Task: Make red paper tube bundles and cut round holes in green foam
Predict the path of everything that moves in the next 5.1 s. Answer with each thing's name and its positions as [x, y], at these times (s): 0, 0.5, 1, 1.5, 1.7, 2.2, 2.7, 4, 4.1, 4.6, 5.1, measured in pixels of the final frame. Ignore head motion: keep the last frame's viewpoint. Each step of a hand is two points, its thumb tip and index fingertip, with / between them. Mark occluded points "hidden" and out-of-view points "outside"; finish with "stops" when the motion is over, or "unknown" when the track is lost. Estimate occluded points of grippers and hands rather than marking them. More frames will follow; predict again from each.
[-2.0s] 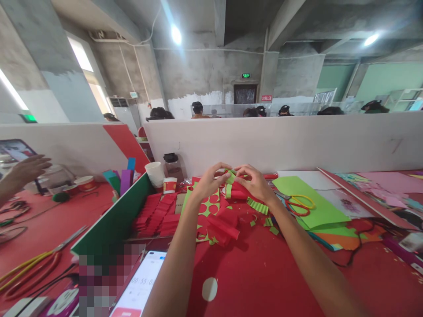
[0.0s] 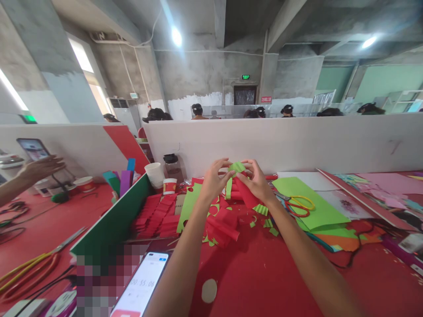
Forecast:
left hand: [235, 171]/[234, 167] [237, 170]/[235, 164] [237, 171]/[234, 163] [236, 169]/[236, 161] [238, 171]/[236, 161] [240, 173]/[235, 158] [237, 171]/[233, 162] [239, 172]/[236, 171] stops

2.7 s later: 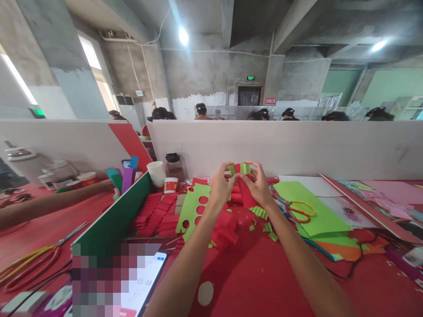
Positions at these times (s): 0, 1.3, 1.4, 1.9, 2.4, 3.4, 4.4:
green fringed paper strip: [243, 168] [242, 172] [242, 173] [242, 174] [241, 175] [237, 177] [239, 174]
left hand: [239, 174]/[235, 165] [241, 175]/[238, 174] [241, 175]/[238, 175] [239, 174]/[238, 177] [238, 174]/[237, 175] [236, 173]/[233, 178] [236, 173]/[235, 168]
right hand: [242, 175]/[246, 164] [244, 175]/[242, 165] [243, 175]/[242, 165] [245, 176]/[241, 166] [243, 177]/[241, 167] [241, 177]/[238, 170] [241, 177]/[241, 166]

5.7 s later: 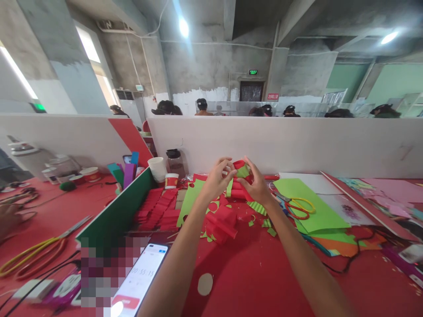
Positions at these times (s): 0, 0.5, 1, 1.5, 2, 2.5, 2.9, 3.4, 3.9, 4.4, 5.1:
green fringed paper strip: [242, 172] [243, 173] [242, 181] [250, 194] [246, 209] [247, 209] [245, 210] [247, 208] [246, 206] [244, 192] [238, 180]
red paper tube: [243, 174] [241, 170] [248, 194] [255, 217] [249, 234] stops
blue hot glue gun: [282, 203] [282, 203] [282, 203] [282, 203] [282, 203] [282, 203] [282, 203] [279, 203] [278, 203] [285, 188] [286, 190]
left hand: [237, 171]/[235, 174] [235, 174]/[234, 177] [239, 179]/[236, 182] [250, 192]/[245, 194] [244, 207]/[242, 209] [247, 209]/[241, 207] [246, 208]/[242, 208] [241, 212]/[241, 209] [239, 210]/[240, 211] [238, 199]/[238, 202] [233, 189]/[237, 191]

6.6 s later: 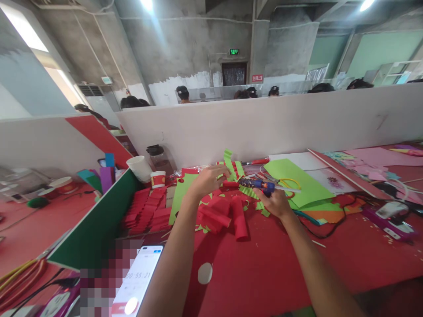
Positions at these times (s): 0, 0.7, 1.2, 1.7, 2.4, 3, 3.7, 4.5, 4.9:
green fringed paper strip: [228, 163] [227, 161] [227, 162] [225, 162] [225, 162] [224, 161] [221, 162] [218, 165] [219, 165]
left hand: [223, 177]/[230, 180] [223, 176]/[229, 179] [223, 176]/[230, 179] [223, 175]/[228, 179] [222, 176]/[228, 180] [221, 176]/[227, 180] [220, 174]/[224, 176] stops
right hand: [254, 190]/[256, 192] [255, 189]/[256, 191] [253, 190]/[257, 193] [255, 188]/[255, 187] [255, 188]/[254, 187] [255, 188]/[254, 186] [262, 188]/[263, 193] [273, 194]/[271, 189] [271, 199]/[273, 197]

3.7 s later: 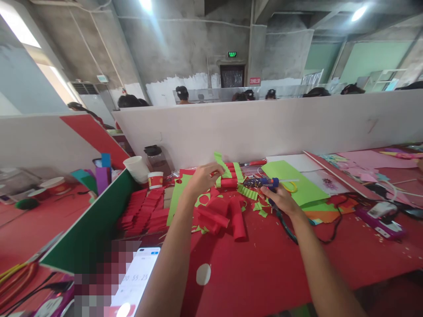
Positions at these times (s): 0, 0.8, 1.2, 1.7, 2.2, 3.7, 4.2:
green fringed paper strip: [220, 163] [218, 166] [218, 166] [218, 167] [217, 165] [216, 167] [216, 171]
red paper tube: [238, 220] [238, 220] [238, 220] [238, 220] [238, 220] [241, 226] [246, 191]
blue hot glue gun: [266, 182] [267, 186] [265, 191] [270, 194] stops
left hand: [219, 175]/[224, 177] [216, 173]/[222, 176] [216, 174]/[222, 176] [217, 174]/[221, 176] [216, 174]/[221, 176] [214, 175]/[220, 177] [211, 176]/[214, 178]
right hand: [260, 189]/[262, 194] [271, 195]/[268, 190] [269, 200]/[271, 198] [263, 190]/[261, 186] [250, 191]/[247, 192] [235, 215]/[241, 213] [245, 189]/[243, 187]

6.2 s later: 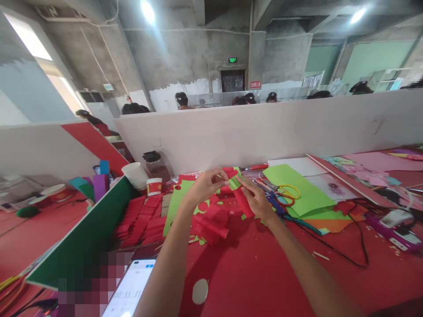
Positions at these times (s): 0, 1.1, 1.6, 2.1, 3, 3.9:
green fringed paper strip: [234, 182] [236, 182] [236, 182] [237, 182] [235, 184] [234, 198]
red paper tube: [242, 199] [244, 198] [244, 199] [244, 198] [241, 201] [230, 218]
left hand: [229, 183]/[227, 184] [233, 181]/[231, 184] [232, 180]/[231, 181] [235, 182]/[231, 180] [229, 183]/[228, 186] [232, 194]/[232, 197]
right hand: [242, 189]/[235, 177] [244, 188]/[239, 175] [243, 190]/[237, 177] [243, 189]/[237, 178] [241, 192]/[238, 175] [237, 199]/[237, 202]

